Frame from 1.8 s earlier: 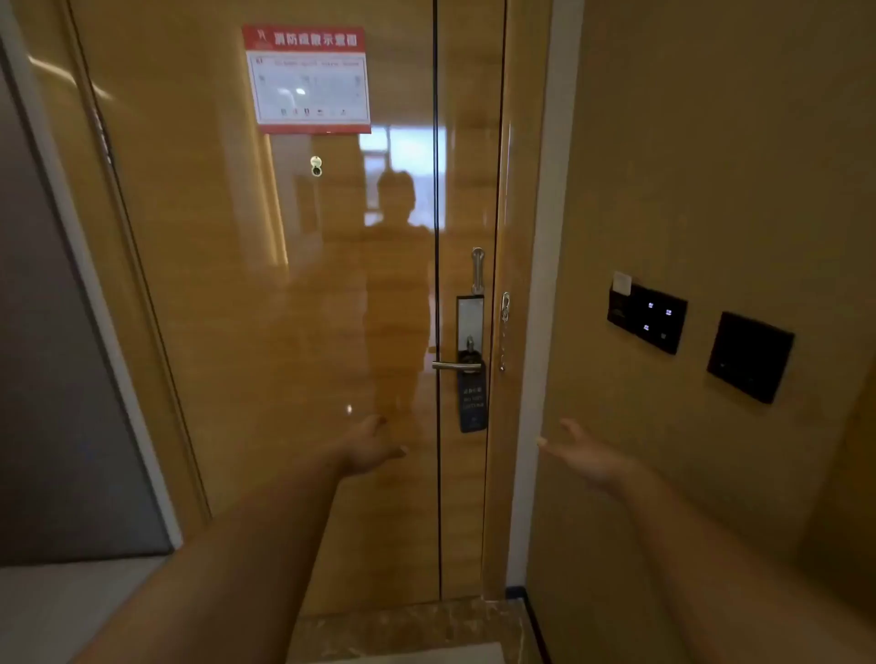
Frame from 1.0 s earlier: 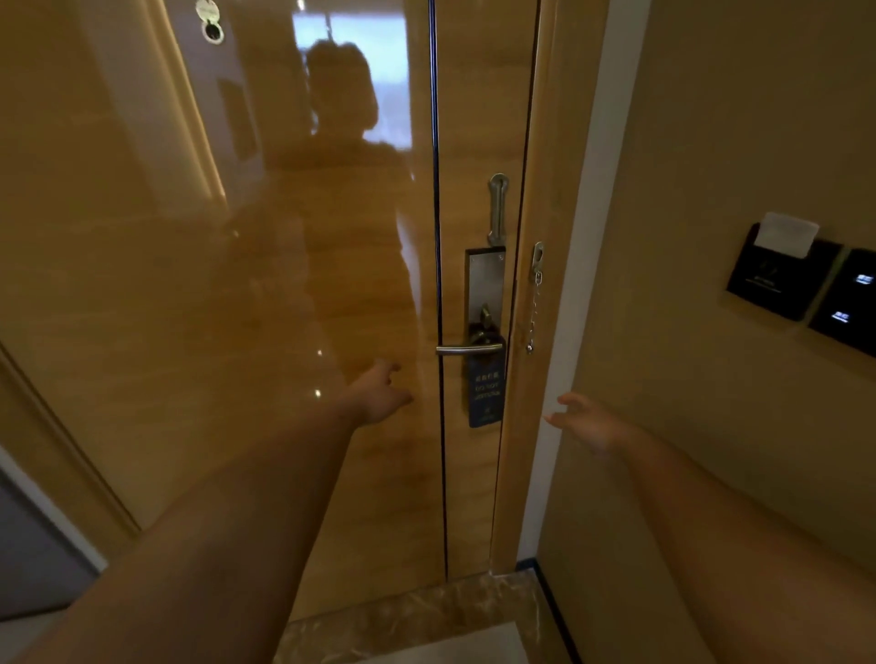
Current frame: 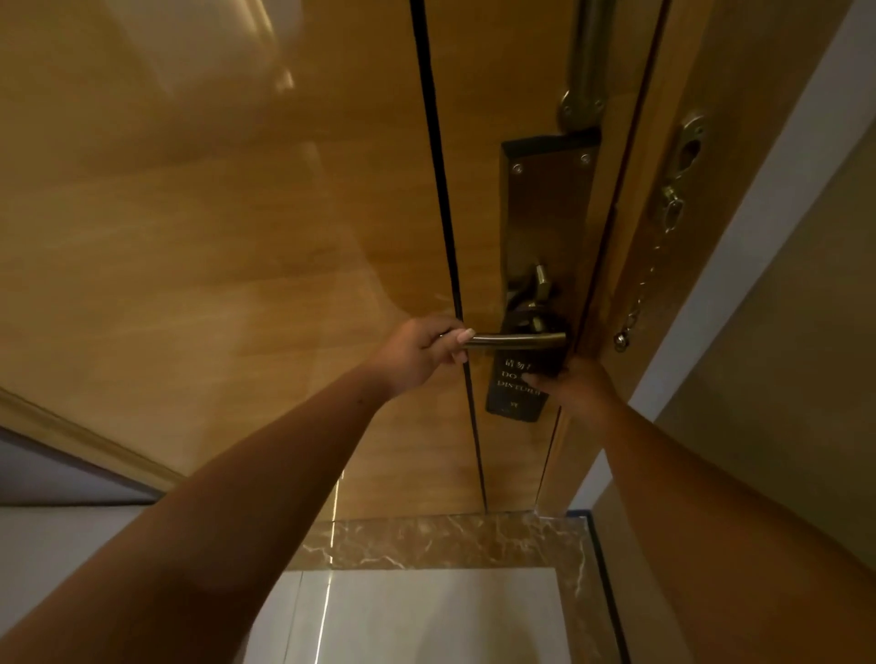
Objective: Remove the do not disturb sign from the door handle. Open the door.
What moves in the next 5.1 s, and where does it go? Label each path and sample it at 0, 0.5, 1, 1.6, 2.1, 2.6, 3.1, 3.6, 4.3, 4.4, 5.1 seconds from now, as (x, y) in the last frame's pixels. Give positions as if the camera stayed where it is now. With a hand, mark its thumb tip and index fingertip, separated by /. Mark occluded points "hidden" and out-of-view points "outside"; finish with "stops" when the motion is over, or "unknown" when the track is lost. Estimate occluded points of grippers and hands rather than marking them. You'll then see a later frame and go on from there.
dark do not disturb sign: (521, 367) (559, 409) (468, 425) (451, 391) (622, 400) (635, 389) (651, 393) (685, 461) hidden hidden hidden
wooden door with metal lever handle: (315, 253) (315, 253) (315, 253) (315, 253) (315, 253) (368, 250) (350, 260) (270, 280) outside outside outside
left hand: (470, 330)/(470, 354) (472, 328)/(473, 346) (349, 295)/(350, 327) (374, 291)/(375, 321) (569, 305)/(531, 350) (543, 310)/(547, 347) (554, 321)/(561, 347) (562, 453)/(527, 457) outside outside unknown
right hand: (524, 381)/(535, 359) (550, 394)/(557, 398) (470, 397)/(474, 408) (452, 370)/(455, 376) (661, 356)/(627, 367) (660, 346)/(627, 352) (672, 345)/(633, 357) (731, 393)/(646, 395) unknown

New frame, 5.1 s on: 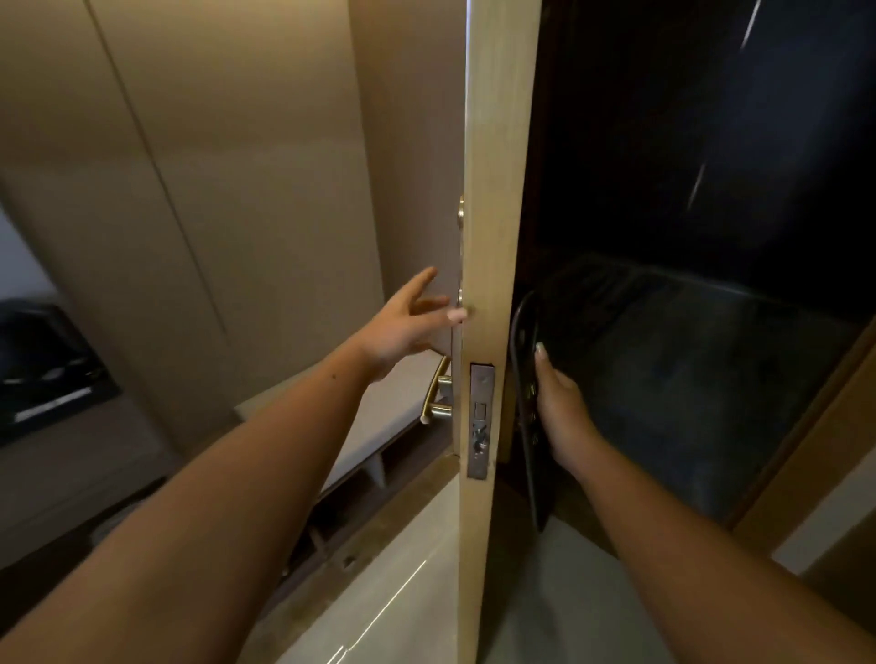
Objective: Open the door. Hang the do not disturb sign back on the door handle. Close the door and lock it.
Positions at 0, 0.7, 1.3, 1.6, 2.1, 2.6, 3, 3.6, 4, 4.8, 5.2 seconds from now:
dark do not disturb sign: (528, 411) (345, 371) (363, 380) (342, 400) (296, 408) (310, 404) (307, 406) (304, 405) (308, 407) (339, 422) (339, 422)
wooden door with metal lever handle: (489, 315) (397, 248) (366, 263) (354, 268) (349, 273) (351, 269) (352, 270) (348, 272) (358, 271) (423, 248) (518, 287)
left hand: (466, 314)/(437, 266) (256, 194)/(221, 179) (224, 181)/(183, 177) (224, 184)/(193, 176) (226, 187)/(187, 173) (229, 189)/(190, 175) (231, 190)/(184, 177) (230, 192)/(193, 175) (233, 192)/(185, 183) (289, 208)/(256, 212) (441, 224)/(420, 232)
right hand: (536, 345)/(505, 368) (349, 323)/(346, 357) (346, 341)/(352, 372) (323, 355)/(326, 381) (295, 384)/(303, 395) (309, 381)/(318, 390) (310, 381)/(326, 398) (307, 383)/(324, 400) (308, 403)/(331, 409) (368, 322)/(362, 345) (504, 302)/(494, 310)

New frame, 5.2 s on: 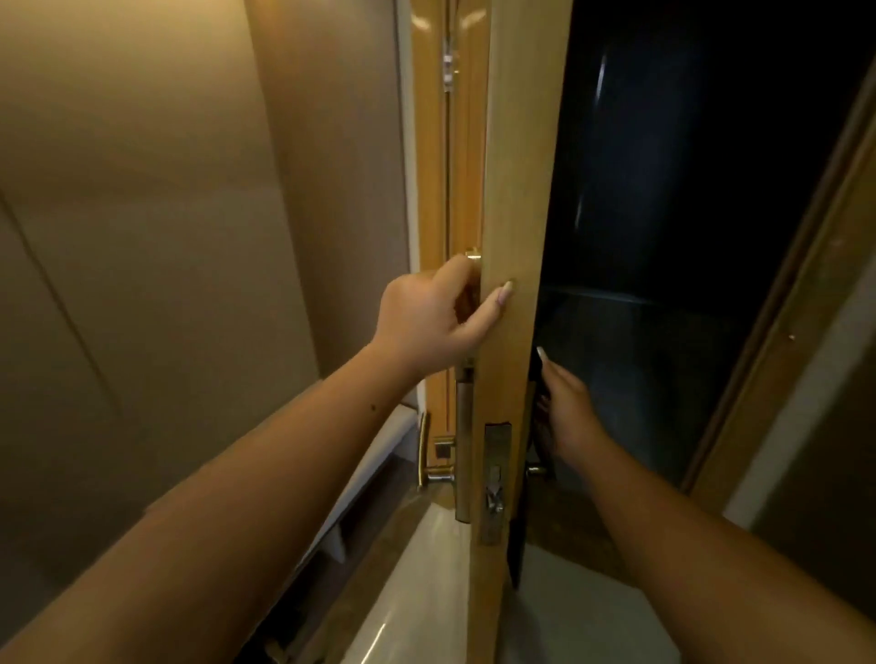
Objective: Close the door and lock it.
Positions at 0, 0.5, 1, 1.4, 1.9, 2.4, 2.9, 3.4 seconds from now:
wooden door with metal lever handle: (506, 329) (619, 310) (646, 273) (651, 262) (649, 261) (673, 265) (670, 269) (664, 277)
left hand: (505, 284)/(477, 293) (627, 405)/(620, 412) (697, 432)/(712, 390) (757, 390)/(716, 385) (756, 361)/(729, 358) (768, 329)/(747, 354) (755, 327)/(739, 349) (754, 330)/(736, 350)
right hand: (531, 351)/(514, 360) (774, 338)/(729, 341) (803, 338)/(816, 331) (821, 338)/(818, 347) (750, 349)/(759, 348) (774, 337)/(782, 337) (771, 329)/(763, 333) (764, 333)/(756, 348)

